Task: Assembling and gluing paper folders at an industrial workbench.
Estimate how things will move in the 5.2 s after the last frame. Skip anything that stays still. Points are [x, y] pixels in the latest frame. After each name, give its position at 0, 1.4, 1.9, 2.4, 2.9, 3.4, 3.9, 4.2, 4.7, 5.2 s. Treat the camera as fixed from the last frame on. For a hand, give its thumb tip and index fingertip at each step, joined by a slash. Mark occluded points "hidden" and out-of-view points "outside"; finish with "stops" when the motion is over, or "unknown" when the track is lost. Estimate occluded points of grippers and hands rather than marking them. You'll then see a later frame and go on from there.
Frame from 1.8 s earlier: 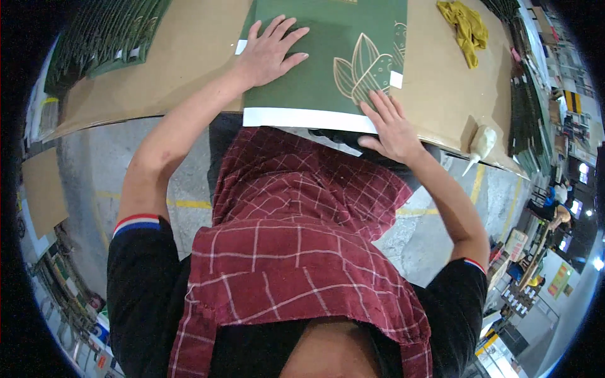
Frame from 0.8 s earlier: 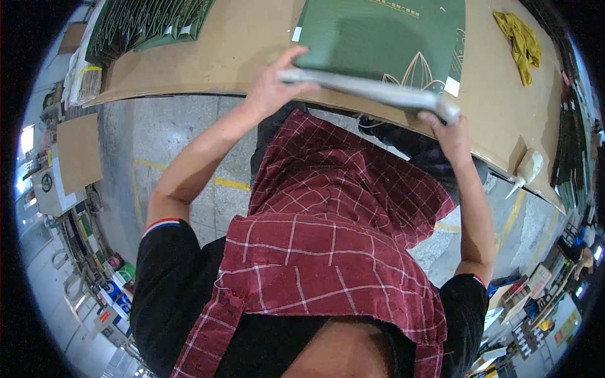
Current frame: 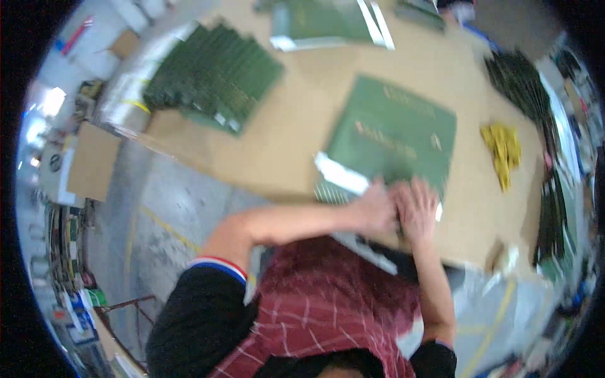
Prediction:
green paper bag with gold leaf print: [386, 168] [393, 178] [380, 172] [407, 170] [410, 178] [408, 174] [406, 180] [415, 182] [413, 181] [355, 170]
left hand: [394, 226]/[404, 205] [325, 194]/[325, 187] [306, 183]/[311, 175] [327, 198]/[329, 192] [337, 201]/[346, 186] [330, 166]/[339, 155] [355, 175]/[355, 159] [384, 201]/[375, 174] [361, 185]/[372, 163] [350, 211]/[365, 202]
right hand: [403, 202]/[407, 185] [432, 231]/[444, 222] [426, 224]/[426, 216] [345, 190]/[339, 181] [344, 202]/[349, 190] [341, 193]/[341, 188] [342, 198]/[345, 189] [353, 218]/[349, 194] [462, 250]/[468, 236] [396, 225]/[396, 214]

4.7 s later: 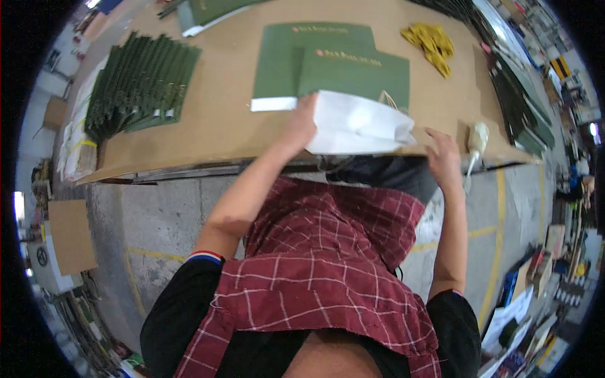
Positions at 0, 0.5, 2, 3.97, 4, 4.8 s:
green paper bag with gold leaf print: [357, 96] [295, 99] [290, 110] [323, 110] [323, 111] [322, 103]
left hand: [309, 116]/[313, 94] [301, 135]/[310, 120] [332, 149]/[330, 147] [299, 154]/[308, 128] [303, 159]/[313, 130] [282, 150]/[283, 137]
right hand: [431, 143]/[431, 127] [356, 142]/[352, 132] [333, 118]/[337, 101] [354, 150]/[350, 129] [349, 157]/[345, 131] [369, 151]/[368, 142]

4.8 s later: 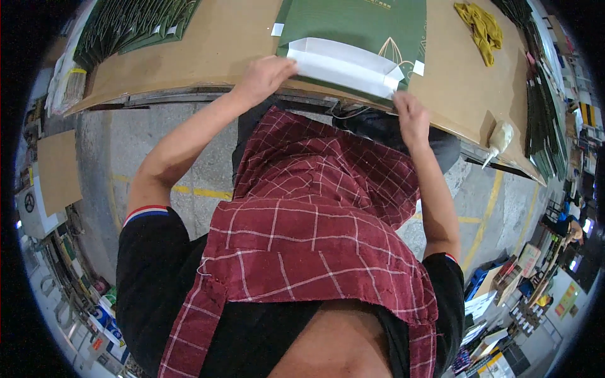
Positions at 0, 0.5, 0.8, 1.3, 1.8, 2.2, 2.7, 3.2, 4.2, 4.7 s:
white squeeze glue bottle: [500, 138] [500, 136] [506, 88] [339, 19] [328, 23] [331, 23] [328, 22] [392, 44] [340, 22] [367, 35]
left hand: [293, 80]/[298, 66] [283, 85]/[292, 43] [283, 89]/[286, 39] [290, 86]/[291, 39] [292, 89]/[291, 42] [292, 86]/[294, 42] [290, 84]/[292, 43] [286, 88]/[283, 47] [287, 95]/[286, 59] [285, 91]/[281, 54]
right hand: [390, 104]/[391, 94] [489, 130]/[502, 133] [513, 98]/[503, 74] [328, 39]/[348, 15] [320, 41]/[340, 18] [322, 37]/[341, 18] [321, 39]/[338, 20] [410, 49]/[400, 34] [335, 31]/[351, 17] [371, 38]/[381, 28]

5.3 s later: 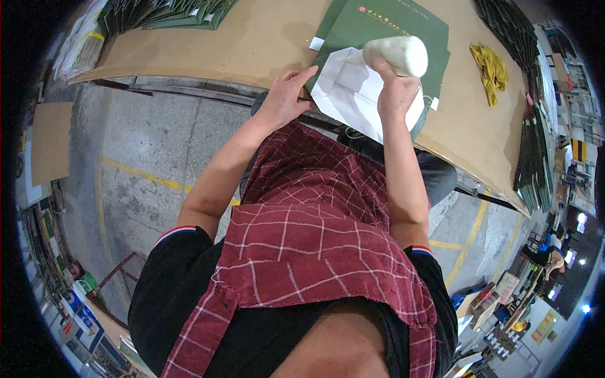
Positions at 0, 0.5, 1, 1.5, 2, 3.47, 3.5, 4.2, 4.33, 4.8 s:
white squeeze glue bottle: [394, 56] [379, 69] [372, 66] [377, 75] [384, 86] [426, 129] [427, 130] [456, 155] [455, 153] [445, 151]
left hand: [311, 104]/[316, 69] [311, 100]/[314, 62] [312, 99]/[313, 63] [308, 98]/[312, 62] [307, 97]/[311, 62] [305, 94]/[307, 59] stops
right hand: [376, 58]/[392, 48] [366, 72]/[375, 60] [354, 71]/[365, 60] [361, 81]/[370, 66] [367, 91]/[378, 76] [410, 130]/[421, 120] [412, 131]/[422, 121] [448, 152]/[458, 145] [449, 151]/[459, 145] [437, 149]/[448, 144]

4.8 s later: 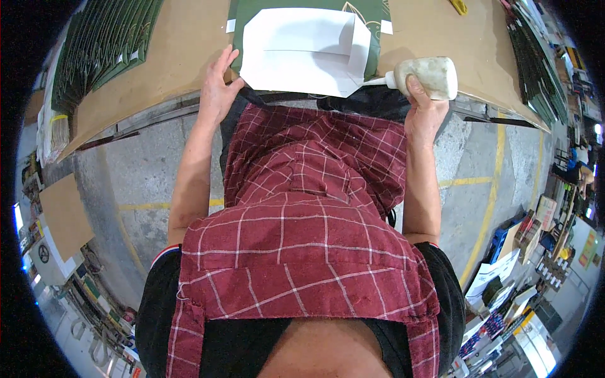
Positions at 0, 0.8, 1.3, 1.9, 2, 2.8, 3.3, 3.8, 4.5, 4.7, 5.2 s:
white squeeze glue bottle: [422, 77] [427, 80] [405, 82] [377, 70] [372, 68] [311, 49] [280, 43] [273, 25] [486, 55] [498, 72] [457, 34]
right hand: [410, 78]/[423, 68] [419, 78]/[433, 69] [397, 83]/[411, 71] [367, 77]/[382, 60] [362, 75]/[375, 58] [314, 60]/[324, 45] [289, 52]/[301, 36] [283, 34]/[294, 21] [493, 53]/[484, 51] [501, 67]/[495, 69] [445, 39]/[452, 28]

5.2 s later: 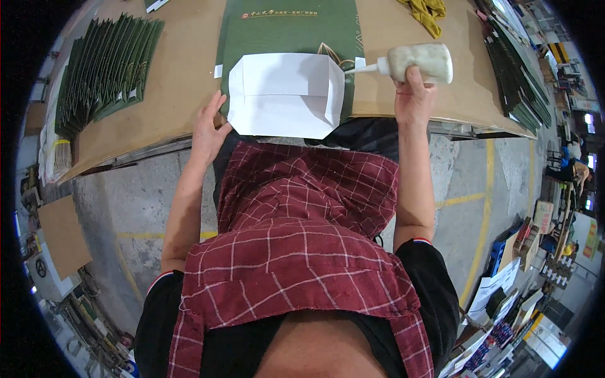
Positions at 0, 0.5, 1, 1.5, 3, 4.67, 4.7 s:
green paper bag with gold leaf print: [287, 68] [285, 69] [284, 69] [287, 66] [291, 56] stops
white squeeze glue bottle: [416, 63] [393, 58] [465, 76] [451, 83] stops
left hand: [230, 123]/[218, 90] [229, 124]/[216, 91] [230, 125]/[217, 92] [233, 84]/[227, 67] [265, 100]/[251, 82] [256, 130]/[263, 95] [256, 132]/[263, 99]
right hand: [411, 67]/[419, 55] [387, 63]/[397, 49] [466, 72]/[460, 75] [352, 85]/[355, 61] [327, 103]/[338, 92] [327, 120]/[338, 89] [327, 119]/[338, 89]

